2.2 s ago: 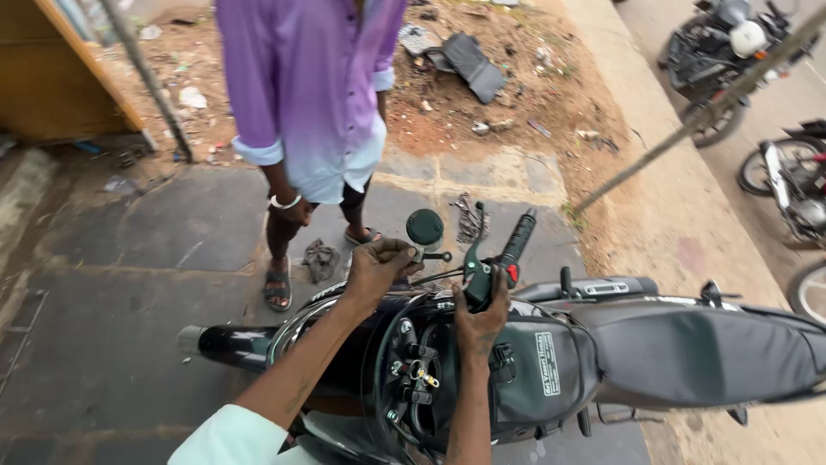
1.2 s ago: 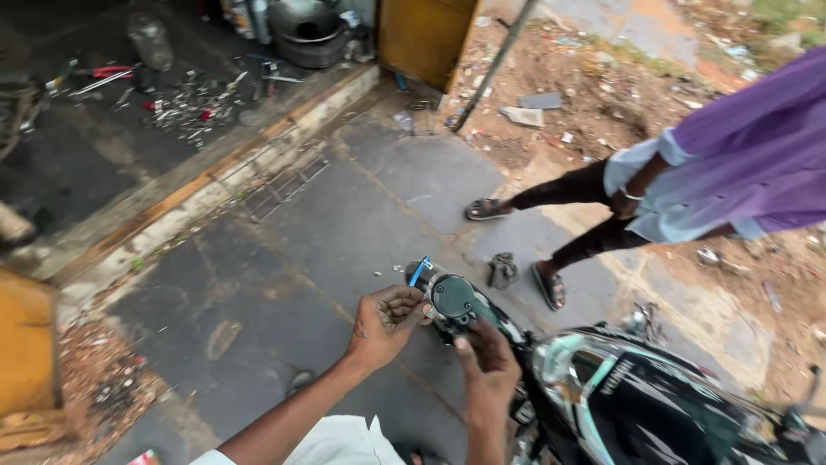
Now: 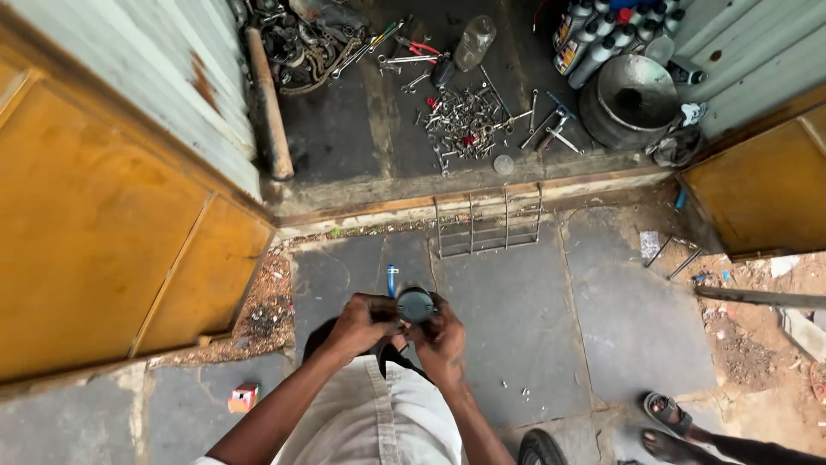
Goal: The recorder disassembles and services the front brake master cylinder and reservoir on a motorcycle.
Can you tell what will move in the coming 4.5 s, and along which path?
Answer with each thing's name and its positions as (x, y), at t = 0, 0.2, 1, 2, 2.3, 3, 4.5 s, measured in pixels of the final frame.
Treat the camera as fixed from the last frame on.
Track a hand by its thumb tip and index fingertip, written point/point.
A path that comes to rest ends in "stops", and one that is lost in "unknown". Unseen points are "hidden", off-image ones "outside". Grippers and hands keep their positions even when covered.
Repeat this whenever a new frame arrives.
brake fluid reservoir with black cap and blue hose: (414, 306) (399, 255) (390, 146) (412, 135) (424, 144) (428, 148) (433, 148)
thick silver bolt: hidden hidden hidden (473, 174) (435, 165) stops
left hand: (401, 326)/(404, 316) (389, 271)/(392, 266) (391, 155)/(400, 156) (405, 147)/(415, 151) (415, 154)/(420, 162) (419, 157)/(421, 163) (421, 158)/(421, 157)
right hand: (414, 327)/(424, 295) (400, 270)/(406, 243) (430, 176)/(431, 170) (469, 178)/(477, 173) (436, 170)/(442, 162) (438, 168)/(439, 163) (434, 163)/(436, 159)

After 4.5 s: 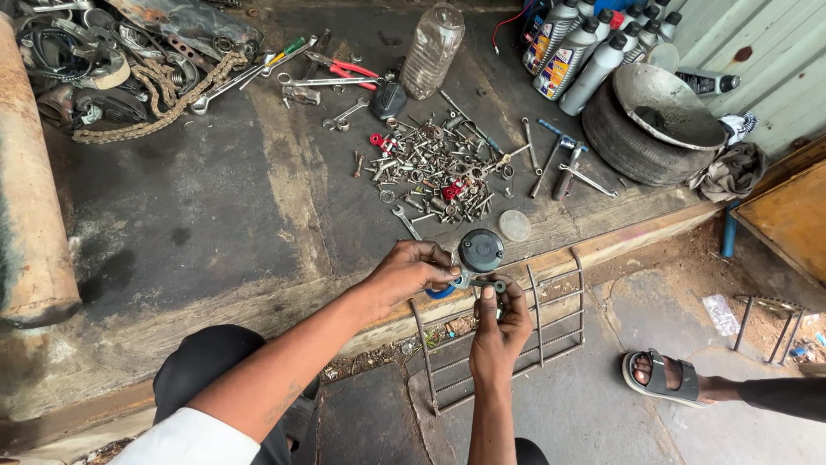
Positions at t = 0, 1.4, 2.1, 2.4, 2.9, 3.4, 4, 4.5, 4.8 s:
brake fluid reservoir with black cap and blue hose: (480, 253) (469, 247) (464, 250) (464, 259) (460, 254) (460, 258) (464, 261) (463, 265) (460, 257)
thick silver bolt: (490, 297) (486, 282) (475, 303) (476, 304) (485, 304) (490, 305) stops
left hand: (453, 274)/(452, 271) (440, 268)/(445, 266) (440, 269)/(438, 267) (437, 275)/(434, 272) (439, 274)/(434, 273) (440, 279)/(434, 276) stops
right hand: (487, 290)/(491, 279) (479, 279)/(493, 267) (446, 289)/(460, 277) (451, 292)/(461, 283) (449, 292)/(467, 287) (451, 297)/(474, 278) (454, 299)/(480, 269) (455, 300)/(480, 272) (458, 299)/(476, 282)

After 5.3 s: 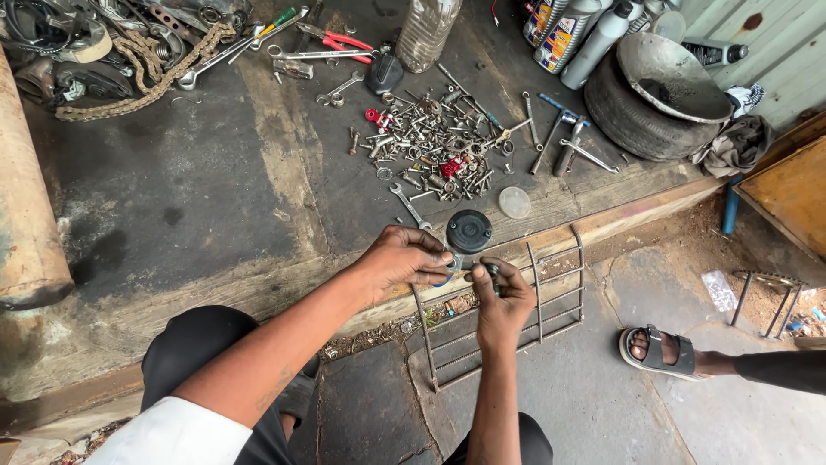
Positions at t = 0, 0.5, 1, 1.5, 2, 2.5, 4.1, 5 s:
brake fluid reservoir with black cap and blue hose: (469, 234) (470, 237) (471, 240) (480, 250) (533, 327) outside hidden hidden
left hand: (447, 257)/(443, 257) (448, 260)/(442, 256) (448, 262)/(440, 257) (455, 275)/(451, 267) (507, 342)/(508, 337) outside unknown
right hand: (474, 270)/(482, 261) (483, 261)/(471, 280) (492, 259)/(470, 271) (496, 273)/(478, 288) (524, 361)/(522, 348) outside unknown

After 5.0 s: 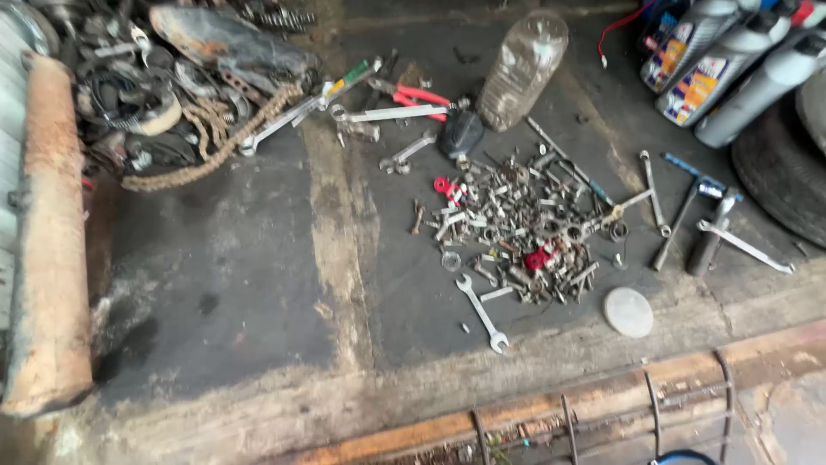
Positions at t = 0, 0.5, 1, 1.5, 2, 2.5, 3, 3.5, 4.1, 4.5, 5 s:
brake fluid reservoir with black cap and blue hose: hidden hidden outside outside (516, 277) (532, 261) (550, 333) (554, 275) (580, 295) (596, 343) (668, 432)

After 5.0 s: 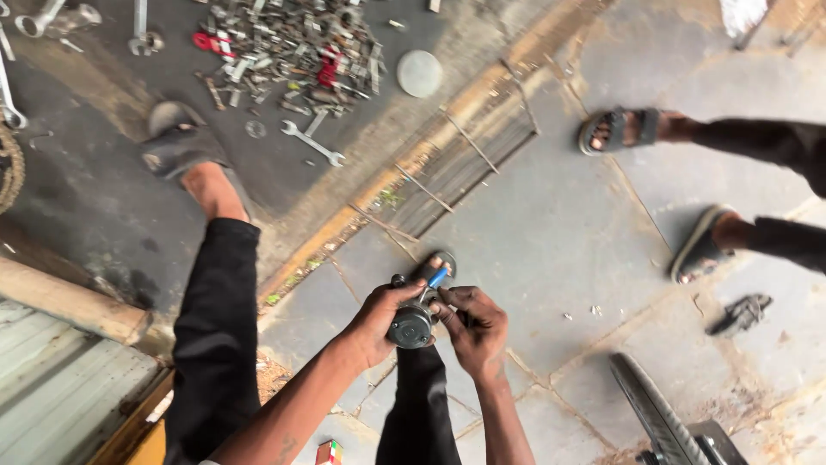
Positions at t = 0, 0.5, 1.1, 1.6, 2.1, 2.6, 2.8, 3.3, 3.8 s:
brake fluid reservoir with black cap and blue hose: (412, 322) (474, 331) (451, 353) (467, 355) (490, 311) (512, 310) (502, 319) stops
thick silver bolt: hidden (532, 346) hidden hidden (529, 330) (569, 365) stops
thin silver screw: (592, 310) (592, 310) (592, 310) (592, 310) (592, 310) (592, 310) (612, 366) (573, 352) (569, 347)
left hand: (423, 278)/(439, 277) (486, 297)/(490, 309) (463, 319)/(469, 332) (482, 336)/(484, 339) (507, 305)/(505, 306) (529, 311)/(524, 308) (519, 319)/(515, 316) (523, 306)/(517, 311) (522, 312)/(517, 317)
right hand: (435, 307)/(441, 292) (492, 327)/(502, 309) (469, 351)/(475, 335) (484, 350)/(490, 338) (502, 317)/(511, 310) (535, 331)/(538, 325) (556, 322)/(559, 321) (512, 328)/(516, 324) (507, 326)/(512, 322)

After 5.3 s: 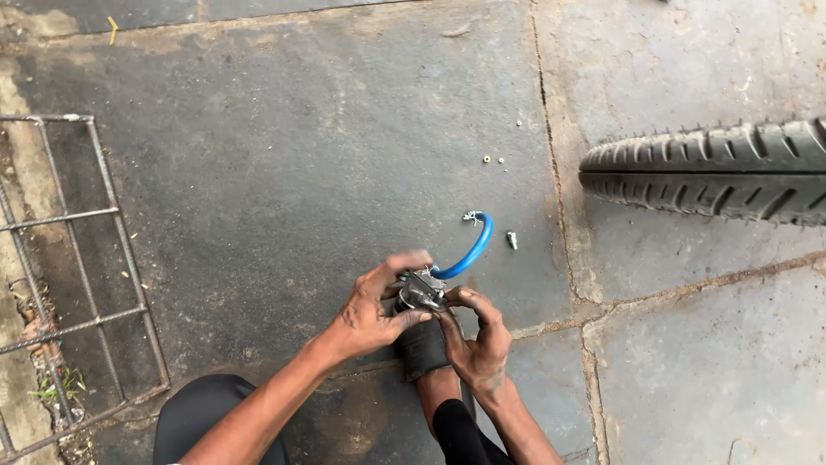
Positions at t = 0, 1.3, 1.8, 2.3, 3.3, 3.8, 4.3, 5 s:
brake fluid reservoir with black cap and blue hose: (419, 293) (394, 325) (397, 316) (407, 314) (388, 280) (369, 279) stops
small silver bolt with nut: (470, 216) (470, 216) (470, 216) (465, 215) (456, 232) (450, 254) (420, 283) (416, 290)
left hand: (432, 321)/(427, 267) (396, 307)/(405, 295) (386, 296)/(394, 284) (395, 301)/(401, 290) (383, 279)/(383, 269) (394, 279)/(378, 272) (408, 291)/(425, 270) (415, 295)/(420, 279)
right hand: (439, 311)/(462, 290) (424, 279)/(419, 262) (396, 274)/(384, 275) (474, 227)/(464, 208) (457, 237)/(460, 227) (453, 260)/(453, 248) (432, 285)/(426, 276) (435, 285)/(430, 277)

